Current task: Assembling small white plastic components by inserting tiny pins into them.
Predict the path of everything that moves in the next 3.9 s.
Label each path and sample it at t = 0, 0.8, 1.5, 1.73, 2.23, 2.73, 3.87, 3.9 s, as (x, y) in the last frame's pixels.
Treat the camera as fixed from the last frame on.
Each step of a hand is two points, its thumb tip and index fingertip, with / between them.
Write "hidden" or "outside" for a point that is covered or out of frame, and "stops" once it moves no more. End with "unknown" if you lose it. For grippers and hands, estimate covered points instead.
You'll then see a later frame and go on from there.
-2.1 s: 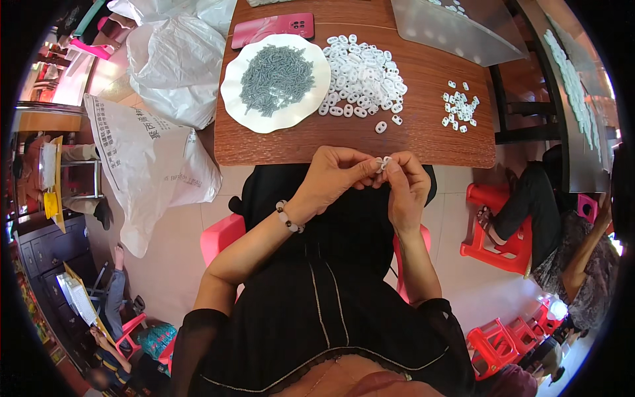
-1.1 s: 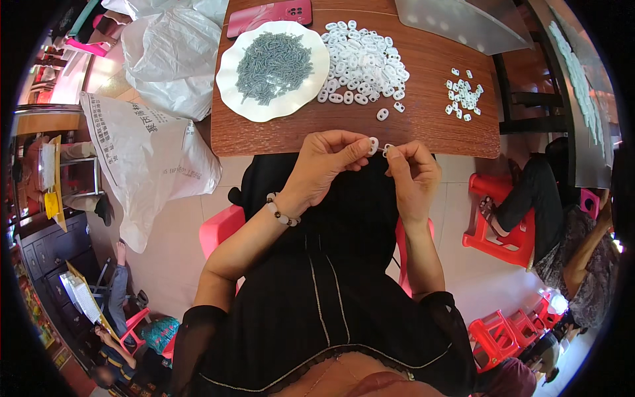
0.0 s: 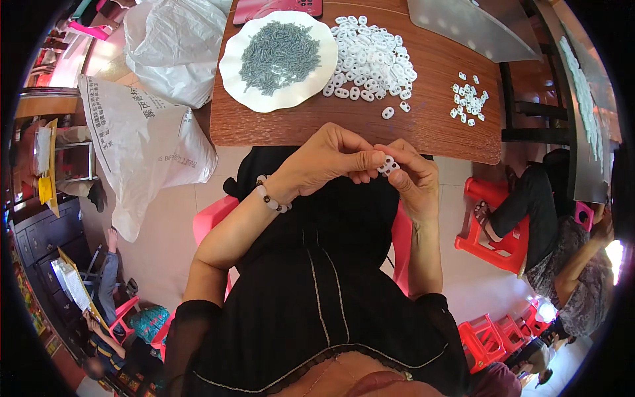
left hand: (380, 154)/(381, 166) (380, 158)/(381, 165) (378, 162)/(377, 168) (378, 165)/(377, 170) (381, 160)/(381, 175) (382, 165)/(382, 176) (380, 174)/(380, 184) (380, 173)/(379, 183)
right hand: (388, 176)/(379, 149) (387, 170)/(390, 159) (383, 171)/(389, 176) (384, 169)/(388, 162) (387, 182)/(379, 154) (386, 185)/(379, 151) (380, 188)/(374, 163) (379, 186)/(374, 162)

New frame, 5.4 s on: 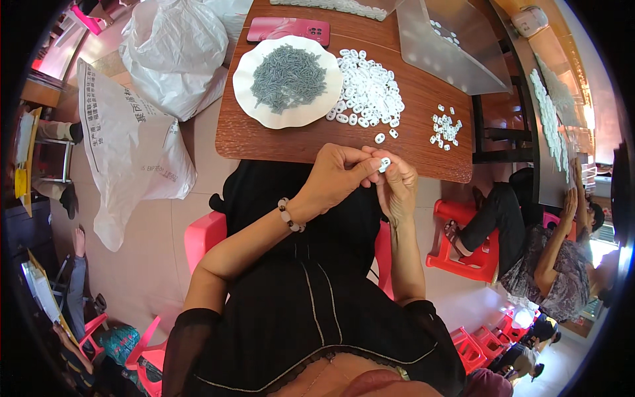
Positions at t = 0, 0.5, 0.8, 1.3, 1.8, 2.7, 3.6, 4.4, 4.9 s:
white oval two-hole plastic shell: (384, 165) (382, 162) (383, 165) (397, 155) (468, 40) hidden hidden hidden hidden
white oval two-hole plastic shell: (380, 138) (380, 138) (380, 138) (380, 138) (380, 138) (379, 139) (364, 160) (344, 158) (279, 106)
small white plastic insert: (393, 133) (393, 133) (393, 133) (393, 133) (393, 133) (393, 133) (393, 133) (391, 130) (378, 134)
left hand: (380, 161)/(382, 170) (376, 160)/(380, 169) (379, 163)/(380, 172) (369, 155)/(373, 169) (346, 145)/(351, 162) (347, 149)/(349, 166) (359, 163)/(362, 157) (344, 154)/(346, 154) (304, 99)/(307, 103)
right hand: (394, 166)/(375, 153) (396, 166)/(373, 148) (393, 165)/(372, 154) (410, 155)/(388, 144) (480, 39)/(488, 34) (381, 145)/(386, 134) (371, 155)/(363, 166) (392, 132)/(398, 131) (383, 134)/(381, 131)

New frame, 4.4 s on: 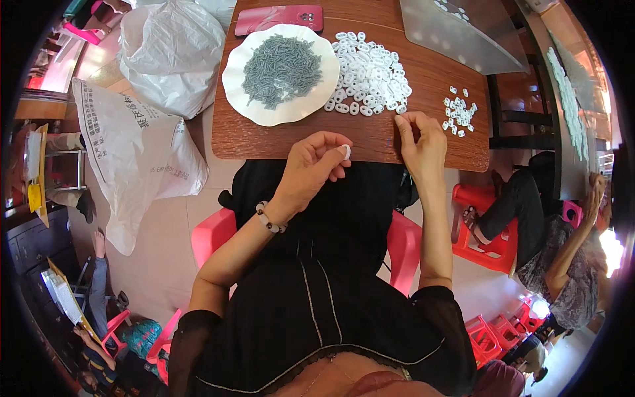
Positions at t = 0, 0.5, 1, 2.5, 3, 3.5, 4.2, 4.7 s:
white oval two-hole plastic shell: (345, 152) (270, 102) hidden hidden hidden (352, 146) (351, 149) (349, 151)
small white plastic insert: (399, 117) (383, 123) (384, 131) hidden (380, 144) (379, 151) (374, 152) (371, 155)
tiny gray spring pin: hidden hidden hidden (366, 141) (372, 143) (374, 151) (371, 153) (369, 155)
left hand: (345, 148)/(349, 147) (296, 92)/(301, 95) (304, 82)/(301, 78) (364, 142)/(360, 149) (366, 143)/(362, 147) (369, 150)/(364, 154) stops
right hand: (400, 119)/(406, 118) (388, 123)/(386, 120) (387, 129)/(388, 128) (373, 146)/(374, 140) (384, 147)/(381, 137) (384, 151)/(382, 154) (380, 150)/(380, 155) (377, 153)/(378, 158)

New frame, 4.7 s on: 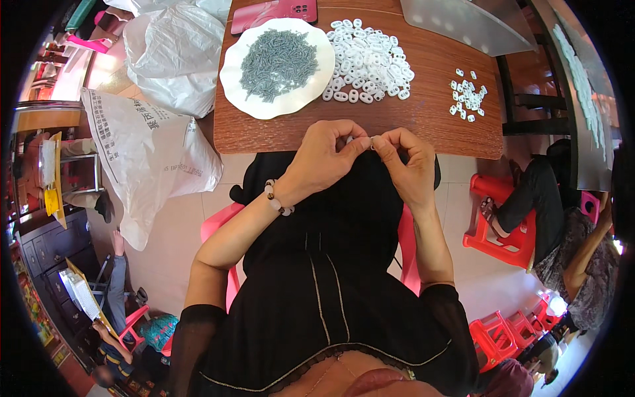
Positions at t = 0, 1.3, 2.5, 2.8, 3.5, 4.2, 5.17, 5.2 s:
white oval two-hole plastic shell: (349, 140) hidden hidden hidden (364, 143) (374, 155) (365, 139) (365, 141)
small white plastic insert: (373, 143) hidden (378, 140) (375, 140) (386, 138) (388, 135) (384, 145) (384, 147)
tiny gray spring pin: (371, 143) (372, 138) (374, 140) (373, 140) (378, 136) (380, 134) (376, 144) (376, 146)
left hand: (366, 142)/(362, 146) (367, 139)/(367, 143) (371, 137)/(372, 145) (369, 137)/(371, 144) (355, 143)/(366, 132) (370, 150)/(373, 140) (357, 135)/(368, 130) (357, 137)/(368, 131)

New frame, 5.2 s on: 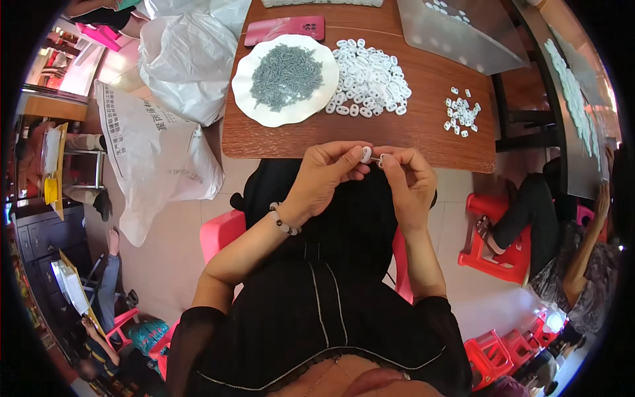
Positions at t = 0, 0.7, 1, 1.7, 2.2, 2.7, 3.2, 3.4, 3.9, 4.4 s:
white oval two-hole plastic shell: (365, 155) (366, 160) (367, 165) (373, 175) (376, 186) (378, 198) (384, 167) (387, 164) (496, 18) hidden
small white plastic insert: (382, 160) (375, 163) (373, 164) (380, 179) (380, 189) hidden hidden hidden hidden hidden
right hand: (388, 158)/(388, 162) (381, 162)/(382, 166) (375, 169)/(378, 171) (373, 188)/(367, 157) (368, 201)/(366, 172) (364, 211)/(367, 186) (391, 179)/(379, 155) (391, 175)/(381, 150) (490, 21)/(492, 16) (432, 70)/(434, 66)

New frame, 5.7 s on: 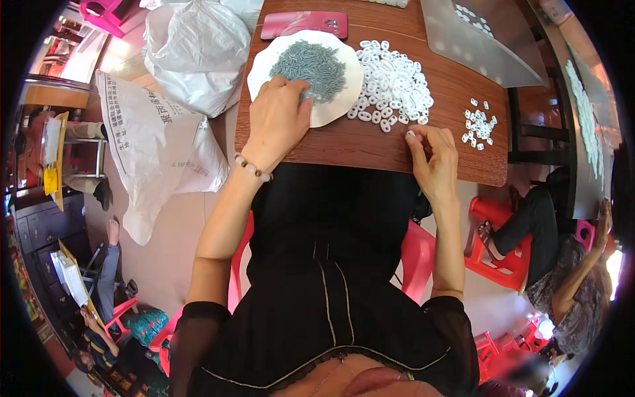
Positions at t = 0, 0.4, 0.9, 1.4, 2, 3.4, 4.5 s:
small white plastic insert: (411, 133) (403, 137) (384, 122) hidden hidden (403, 156) (400, 156)
tiny gray spring pin: hidden hidden (308, 76) (348, 103) (372, 123) (397, 154) (393, 153)
left hand: (307, 100)/(304, 87) (308, 95)/(305, 93) (308, 77)/(308, 84) (349, 103)/(349, 96) (364, 129)/(360, 126) (392, 153)/(392, 157) (390, 148)/(390, 158)
right hand: (412, 135)/(414, 128) (405, 141)/(408, 136) (387, 127)/(390, 119) (356, 121)/(357, 110) (379, 134)/(379, 129) (409, 156)/(405, 162) (404, 155)/(401, 161)

